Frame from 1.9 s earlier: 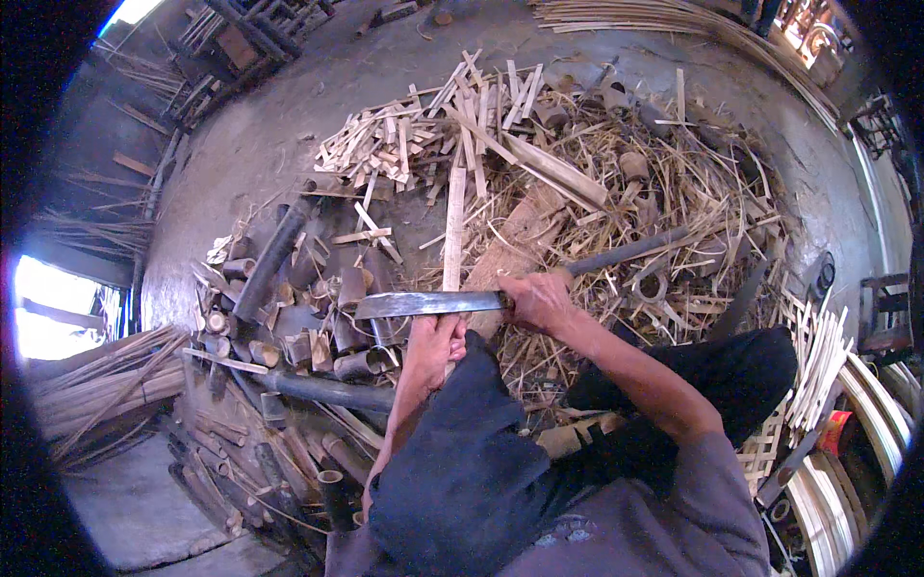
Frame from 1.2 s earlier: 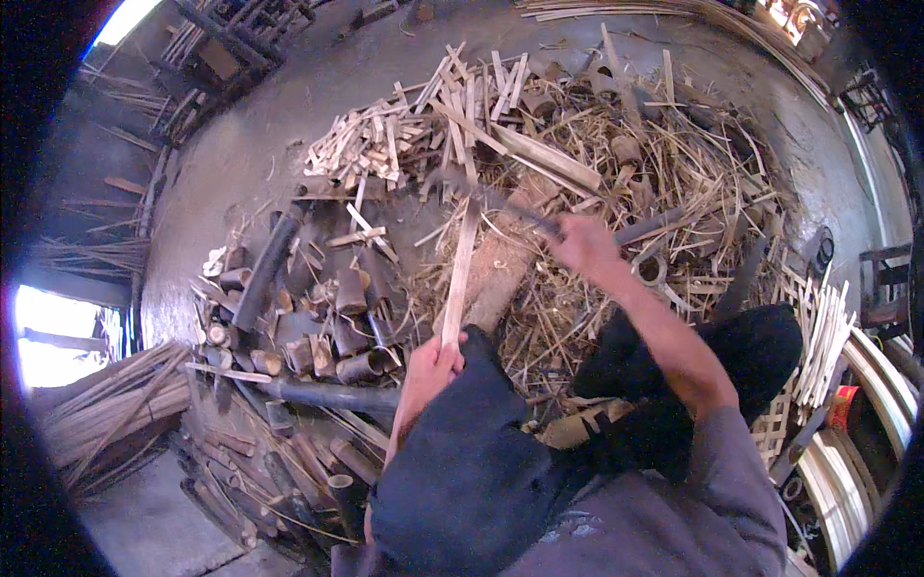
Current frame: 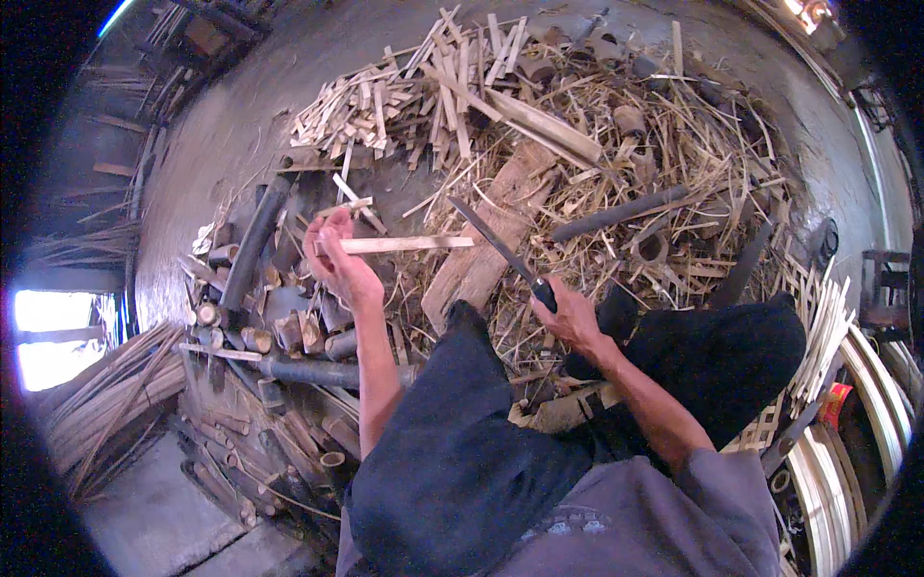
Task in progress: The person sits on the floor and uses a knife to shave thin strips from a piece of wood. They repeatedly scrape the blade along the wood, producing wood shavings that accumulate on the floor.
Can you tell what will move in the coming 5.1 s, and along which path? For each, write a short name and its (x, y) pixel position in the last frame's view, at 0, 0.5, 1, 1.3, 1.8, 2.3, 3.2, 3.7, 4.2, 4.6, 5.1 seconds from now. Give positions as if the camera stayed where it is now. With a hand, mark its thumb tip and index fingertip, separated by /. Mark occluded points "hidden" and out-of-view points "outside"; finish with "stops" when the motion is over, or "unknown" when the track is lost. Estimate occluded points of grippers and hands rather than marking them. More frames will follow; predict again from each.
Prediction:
long knife with black handle: (508, 255) (440, 262) (488, 264) (433, 283) (461, 286) (478, 275) (535, 186) (511, 204) (489, 229) stops
flat bamboo strip: (393, 244) (405, 257) (410, 253) (408, 252) (405, 250) (405, 254) (418, 229) (429, 239) (483, 255) (487, 253) (489, 252)
left hand: (329, 228)/(330, 220) (336, 256)/(346, 248) (343, 264)/(343, 255) (341, 263)/(331, 254) (337, 257)/(323, 249) (336, 256)/(322, 249) (423, 216)/(423, 209) (420, 217)/(430, 208) (479, 247)/(493, 244) (474, 245)/(500, 254) (472, 241)/(504, 242)
right hand: (533, 301)/(546, 277) (465, 298)/(478, 296) (504, 288)/(518, 292) (471, 310)/(480, 306) (486, 297)/(495, 297) (501, 285)/(512, 290) (551, 238)/(556, 245) (539, 287)/(536, 216) (518, 275)/(497, 281) (518, 274)/(504, 297) (518, 274)/(498, 281)

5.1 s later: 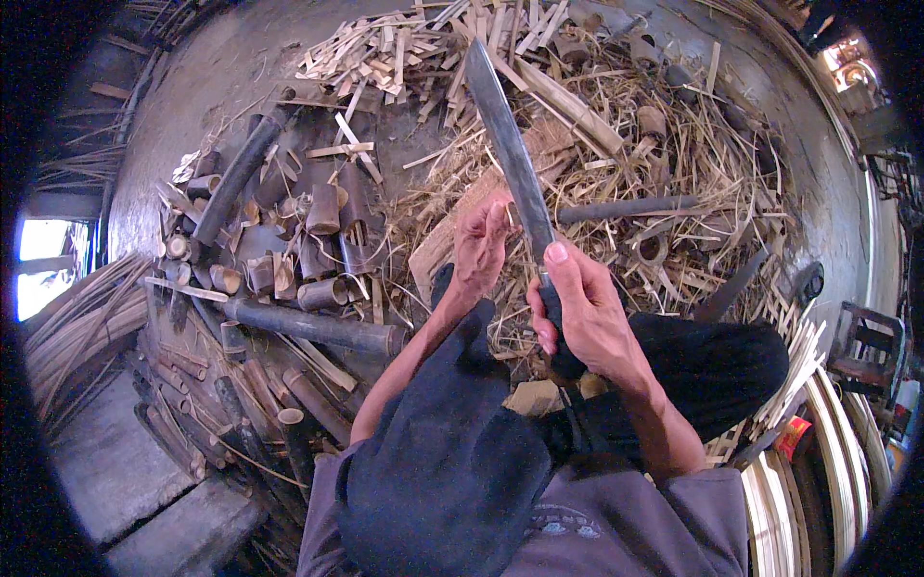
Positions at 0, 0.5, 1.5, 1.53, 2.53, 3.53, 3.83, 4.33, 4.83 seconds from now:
long knife with black handle: (525, 195) (490, 168) (506, 247) (504, 250) (533, 178) (518, 188) (516, 190) (487, 170) (462, 177)
flat bamboo strip: (510, 218) (492, 215) (438, 226) (430, 226) (446, 195) (508, 213) (505, 214) (495, 211) (482, 214)
left hand: (497, 202)/(523, 211) (487, 214)/(505, 215) (385, 223)/(406, 218) (374, 222)/(398, 214) (428, 165)/(425, 141) (499, 200)/(529, 206) (496, 200)/(529, 209) (488, 206)/(508, 217) (478, 216)/(500, 213)
right hand: (552, 247)/(521, 250) (520, 265)/(512, 216) (508, 275)/(514, 283) (512, 274)/(517, 284) (555, 228)/(543, 198) (555, 234)/(532, 268) (549, 238)/(521, 245) (527, 260)/(516, 213) (504, 268)/(503, 212)

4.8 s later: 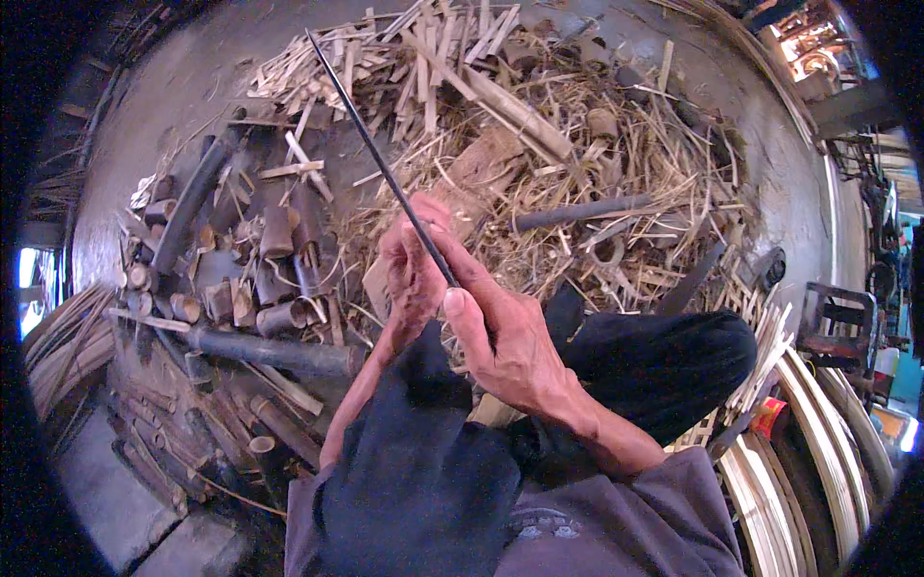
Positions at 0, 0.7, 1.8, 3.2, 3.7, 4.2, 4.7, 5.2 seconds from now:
long knife with black handle: (401, 199) (327, 252) (412, 265) (480, 195) (484, 201) (468, 211) (472, 215) (474, 222)
flat bamboo strip: (424, 234) (381, 253) (377, 243) (418, 232) (452, 231) (458, 234) stops
left hand: (420, 237)/(443, 230) (308, 247)/(322, 257) (303, 233)/(324, 246) (374, 214)/(420, 194) (448, 226)/(461, 232) (455, 227)/(469, 234) (456, 229)/(470, 230) (452, 234)/(472, 231)
right hand: (450, 288)/(445, 231) (367, 304)/(390, 298) (440, 289)/(440, 299) (503, 274)/(498, 217) (518, 263)/(486, 279) (510, 260)/(489, 304) (506, 268)/(478, 280) (500, 281)/(479, 244)

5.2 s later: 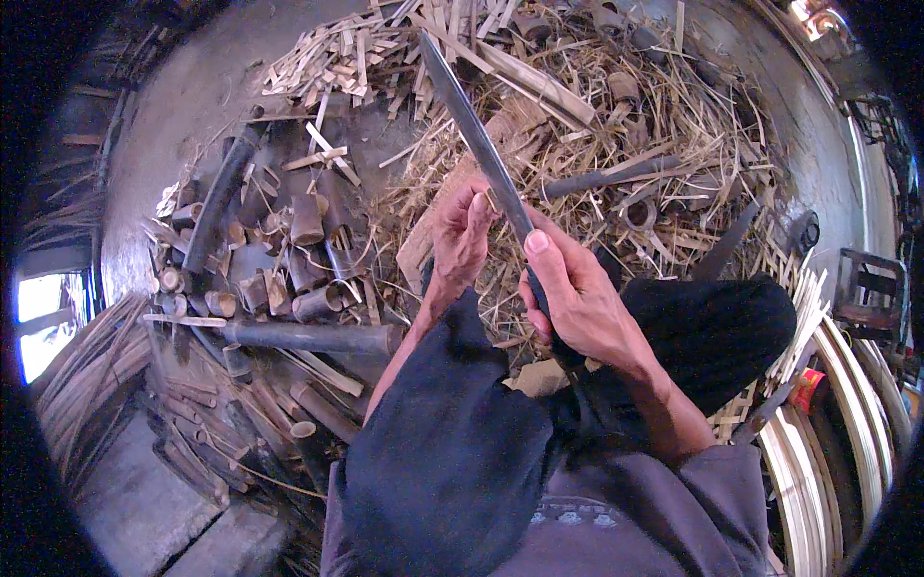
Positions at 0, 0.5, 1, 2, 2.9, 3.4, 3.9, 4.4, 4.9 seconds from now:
long knife with black handle: (501, 185) (475, 163) (468, 163) (444, 178) (550, 148) (541, 160) (527, 198) (471, 199) (433, 221)
flat bamboo strip: (492, 201) (482, 195) (476, 194) (398, 199) (532, 163) (522, 157) (509, 180) (443, 165) (400, 190)
thin brown bamboo sliver: hidden hidden hidden hidden hidden hidden (557, 138) (454, 140) (421, 147)
left hand: (481, 200)/(501, 197) (474, 197)/(491, 198) (469, 196)/(486, 199) (380, 202)/(384, 186) (580, 119)/(549, 114) (568, 121)/(546, 119) (540, 149)/(518, 148) (404, 106)/(408, 130) (336, 156)/(343, 172)
right hand: (531, 241)/(509, 208) (516, 244)/(500, 201) (510, 245)/(498, 194) (496, 232)/(485, 202) (550, 197)/(545, 189) (556, 204)/(548, 197) (548, 242)/(541, 234) (504, 254)/(500, 247) (466, 272)/(469, 264)

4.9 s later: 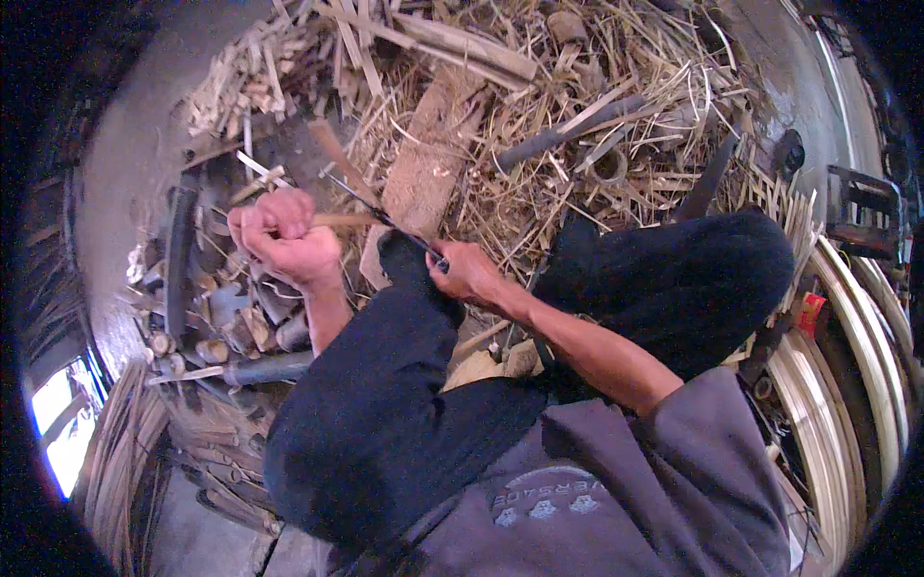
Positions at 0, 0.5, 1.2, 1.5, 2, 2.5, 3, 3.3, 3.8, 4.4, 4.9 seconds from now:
long knife with black handle: (387, 221) (362, 270) (419, 230) (434, 219) (434, 222) (434, 222) (434, 222) (434, 222) (456, 212) (446, 194) (420, 249)
flat bamboo strip: (332, 221) (321, 288) (333, 261) (326, 254) (303, 250) (317, 229) (317, 229) (317, 229) (318, 220) (291, 273) (313, 293)
thin brown bamboo sliver: (344, 163) (356, 244) (531, 130) (531, 130) (524, 100) (354, 206) (385, 255) (486, 137) hidden hidden hidden
left hand: (254, 207)/(268, 221) (265, 290)/(265, 277) (237, 296)/(250, 291) (223, 289)/(233, 278) (244, 274)/(217, 294) (348, 190)/(351, 178) (364, 233)/(360, 222) (351, 226)/(338, 224) (326, 202)/(327, 202) (259, 273)/(260, 257) (284, 300)/(293, 288)
right hand: (435, 265)/(437, 254) (416, 296)/(413, 281) (458, 264)/(462, 256) (475, 234)/(486, 227) (459, 181)/(464, 157) (425, 287)/(419, 283) (449, 295)/(450, 291) (485, 196)/(482, 187) (496, 254)/(493, 225) (478, 251)/(490, 232) (459, 285)/(467, 268)

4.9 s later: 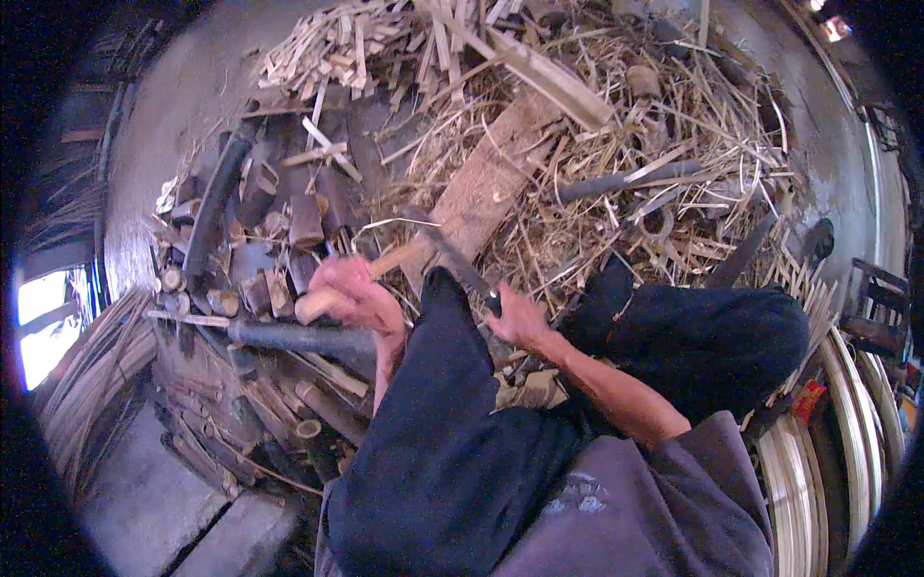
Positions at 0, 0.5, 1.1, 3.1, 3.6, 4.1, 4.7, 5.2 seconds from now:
long knife with black handle: (458, 261) (486, 191) (498, 192) (475, 167) (447, 185) (501, 175) (520, 139) (515, 137)
flat bamboo strip: (372, 270) (330, 244) (434, 258) (438, 235) (396, 237) (521, 301) (615, 229) (614, 221)
left hand: (323, 273)/(334, 265) (348, 205)/(381, 182) (471, 216)/(490, 221) (487, 197)/(495, 196) (416, 202)/(430, 179) (517, 165)/(500, 139) (563, 128)/(542, 117) (551, 128)/(532, 122)
right hand: (490, 303)/(501, 289) (509, 271)/(514, 248) (534, 252)/(516, 293) (516, 279)/(501, 224) (502, 244)/(492, 202) (508, 211)/(501, 173) (540, 195)/(539, 176) (535, 182)/(541, 168)

